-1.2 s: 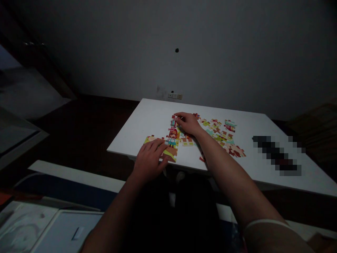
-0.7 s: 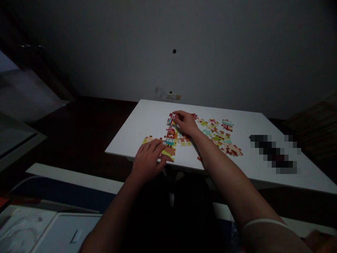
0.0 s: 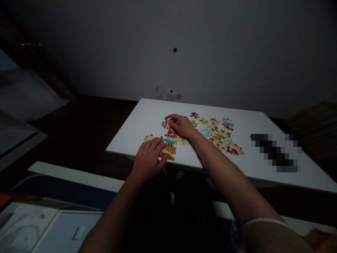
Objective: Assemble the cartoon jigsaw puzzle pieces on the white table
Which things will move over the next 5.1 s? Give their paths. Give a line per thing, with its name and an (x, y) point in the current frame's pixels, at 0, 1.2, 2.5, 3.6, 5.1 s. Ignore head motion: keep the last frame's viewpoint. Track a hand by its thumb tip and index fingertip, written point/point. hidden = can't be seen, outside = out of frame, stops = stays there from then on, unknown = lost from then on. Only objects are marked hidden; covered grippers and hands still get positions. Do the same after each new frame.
teal and red puzzle piece: (166, 124) (166, 126) (174, 120) (189, 132) (189, 132)
right hand: (169, 123)/(165, 118) (169, 123)/(165, 123) (175, 116)/(170, 116) (198, 107)/(193, 105) (232, 133)/(227, 134)

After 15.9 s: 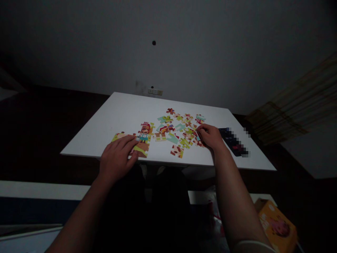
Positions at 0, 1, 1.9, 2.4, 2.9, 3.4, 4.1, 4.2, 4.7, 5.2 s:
right hand: (200, 130)/(197, 132) (200, 130)/(196, 132) (200, 131)/(196, 132) (201, 129)/(197, 130) (202, 129)/(198, 131) (194, 129)/(193, 129) (196, 127)/(197, 124) (197, 126)/(198, 123) (205, 121)/(204, 120) (208, 121)/(205, 121)

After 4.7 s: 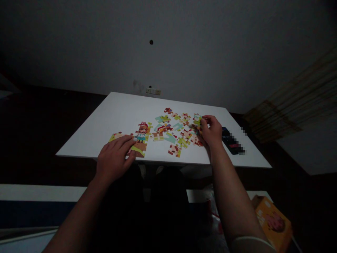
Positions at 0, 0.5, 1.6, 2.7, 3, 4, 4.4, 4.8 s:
lime green puzzle piece: (199, 122) (199, 124) (198, 125) (197, 126) (197, 126) stops
right hand: (203, 120)/(202, 119) (205, 120)/(202, 120) (203, 121)/(201, 122) (202, 121)/(199, 123) (202, 122)/(199, 123) (200, 123)/(197, 124) stops

